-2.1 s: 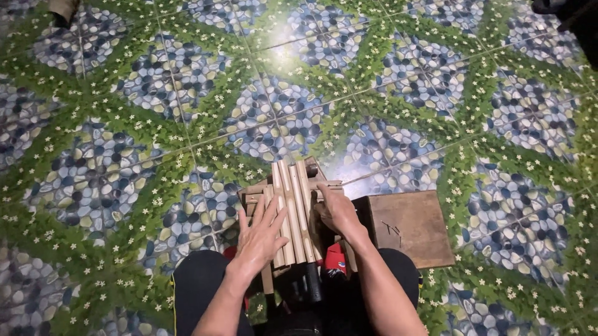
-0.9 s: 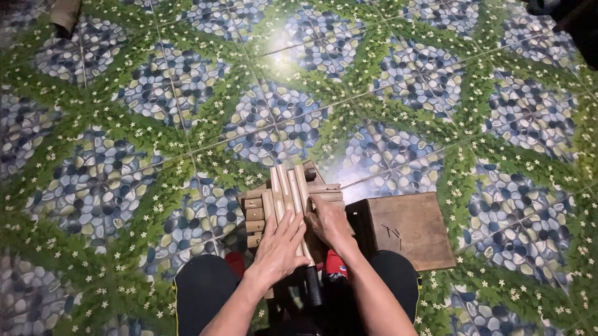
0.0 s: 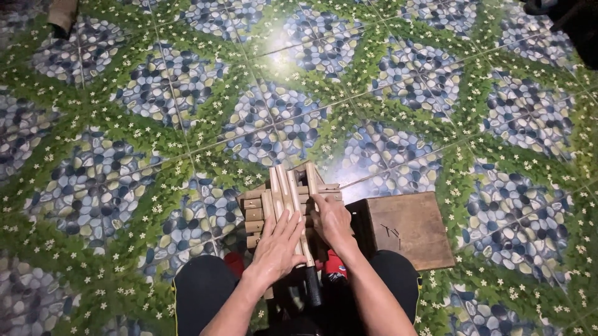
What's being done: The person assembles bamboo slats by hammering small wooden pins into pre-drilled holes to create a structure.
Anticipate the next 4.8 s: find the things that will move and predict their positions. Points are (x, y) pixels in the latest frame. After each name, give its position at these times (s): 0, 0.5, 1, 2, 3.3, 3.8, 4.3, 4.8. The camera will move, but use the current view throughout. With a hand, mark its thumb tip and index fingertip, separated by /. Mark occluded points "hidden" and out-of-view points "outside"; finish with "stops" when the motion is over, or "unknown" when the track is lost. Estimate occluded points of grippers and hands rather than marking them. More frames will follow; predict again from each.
left hand: (304, 260)/(300, 220) (295, 255)/(289, 217) (293, 255)/(290, 217) (305, 258)/(298, 219) (288, 248)/(281, 211) unknown
right hand: (315, 212)/(314, 196) (302, 224)/(298, 206) (308, 225)/(303, 201) (322, 215)/(322, 207) (320, 212)/(321, 207) (316, 211)/(320, 210) stops

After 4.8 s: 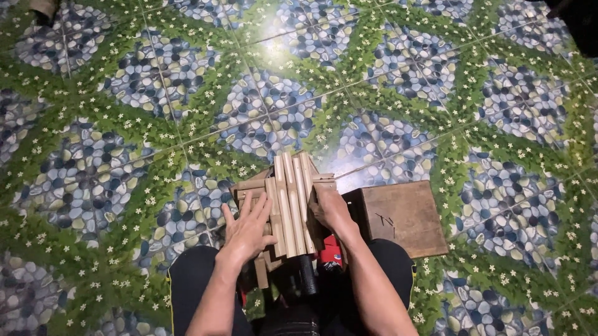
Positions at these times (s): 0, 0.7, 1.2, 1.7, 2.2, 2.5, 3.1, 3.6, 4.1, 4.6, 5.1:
long bamboo slat: (313, 201) (312, 200) (310, 202) (302, 204) (298, 204) (300, 201) (298, 203) (306, 199) stops
long bamboo slat: (304, 205) (304, 205) (300, 208) (293, 208) stops
long bamboo slat: (294, 203) (294, 203) (291, 205) (284, 205) stops
long bamboo slat: (285, 206) (285, 206) (282, 207) (274, 206) stops
short bamboo slat: (276, 218) (275, 219) (271, 220) (264, 220) stops
left hand: (277, 239)/(270, 201) (277, 247)/(280, 210) (290, 267)/(296, 217) (282, 267)/(288, 216) (288, 260)/(288, 212) (291, 259)/(288, 213) (293, 259)/(288, 212) (294, 256)/(289, 212) (294, 255)/(287, 211) (287, 248)/(282, 209) (292, 251)/(288, 210)
right hand: (310, 202)/(314, 199) (310, 203)/(312, 195) (312, 209)/(311, 183) (303, 209)/(303, 184) (298, 211)/(298, 183) (299, 209)/(301, 184) (295, 209)/(300, 182) (304, 209)/(305, 176) (304, 203)/(305, 183) (290, 212)/(293, 185) (302, 195)/(299, 183)

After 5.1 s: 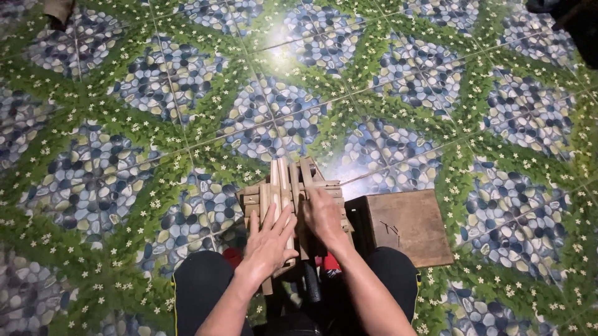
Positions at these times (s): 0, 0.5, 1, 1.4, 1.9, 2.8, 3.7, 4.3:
long bamboo slat: (287, 209) (288, 209) (289, 210) (289, 210) (289, 210) (287, 210) (290, 209) (299, 210)
left hand: (296, 256)/(293, 216) (308, 260)/(304, 213) (312, 259)/(311, 221) (314, 262)/(313, 224) (312, 263)/(313, 227) (283, 241)/(281, 212) (285, 237)/(287, 209) (301, 245)/(299, 209)
right hand: (308, 201)/(305, 189) (316, 209)/(316, 191) (315, 206)/(316, 192) (316, 206)/(317, 191) (314, 207)/(316, 191) (314, 205)/(315, 188) (290, 215)/(291, 202) (313, 211)/(317, 192)

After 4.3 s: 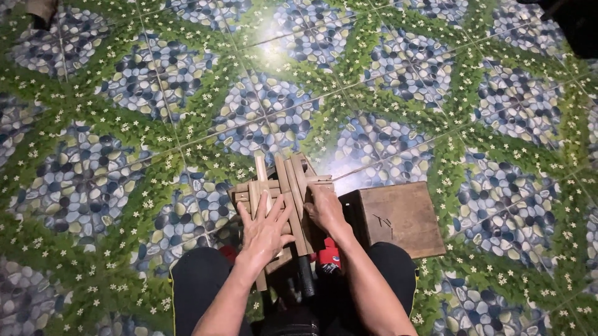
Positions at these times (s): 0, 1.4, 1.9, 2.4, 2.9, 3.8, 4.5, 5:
long bamboo slat: (267, 206) (279, 207) stops
left hand: (293, 241)/(291, 204) (268, 223)/(268, 199) (286, 235)/(280, 207) (288, 240)/(283, 212) (287, 244)/(285, 215) (285, 266)/(286, 226) (285, 201)/(273, 158) (280, 202)/(270, 159)
right hand: (305, 207)/(308, 187) (274, 228)/(273, 209) (308, 209)/(310, 191) (308, 209)/(310, 189) (305, 215)/(308, 187) stops

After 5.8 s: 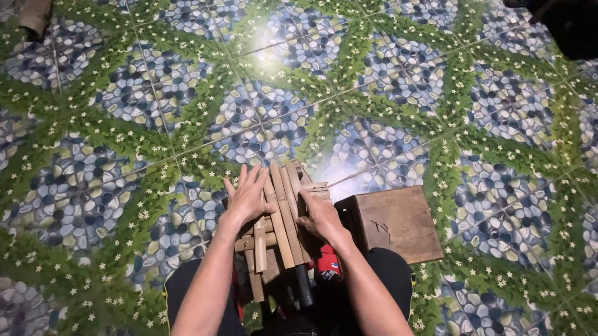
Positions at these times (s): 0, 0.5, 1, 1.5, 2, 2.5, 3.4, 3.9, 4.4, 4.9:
left hand: (276, 210)/(265, 170) (301, 271)/(303, 223) (304, 268)/(306, 224) (306, 263)/(302, 224) (268, 231)/(261, 210) (266, 229)/(260, 208) (262, 222)/(260, 203) (266, 232)/(261, 203) (261, 219)/(254, 188) (265, 223)/(256, 193)

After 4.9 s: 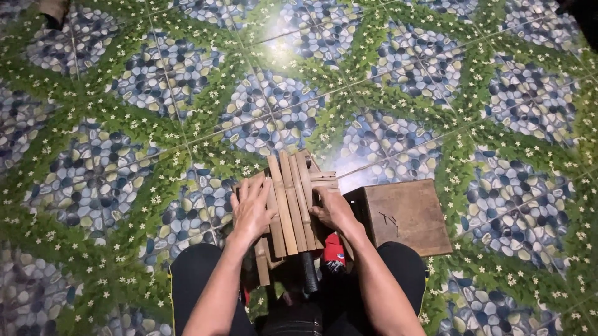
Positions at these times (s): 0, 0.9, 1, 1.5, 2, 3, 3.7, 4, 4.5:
long bamboo slat: (310, 201) (310, 202) (304, 200) (304, 200) (304, 200) (304, 200) (304, 200) (296, 197) (297, 198)
short bamboo slat: (275, 217) (269, 221) (269, 221) (269, 221) (269, 221) (269, 221) (269, 221) (262, 223) (265, 223)
left hand: (275, 212)/(268, 183) (243, 198)/(230, 177) (244, 197)/(228, 177) (243, 195)/(229, 186) (236, 196)/(224, 187) (234, 197)/(219, 188) (262, 219)/(243, 193) (261, 215)/(244, 196) (266, 213)/(251, 197)
right hand: (312, 210)/(313, 193) (317, 203)/(320, 189) (323, 198)/(327, 185) (324, 191)/(336, 177) (318, 193)/(328, 175) (308, 193)/(316, 175) (306, 193)/(314, 172) (301, 196)/(305, 177) (294, 213)/(302, 185)

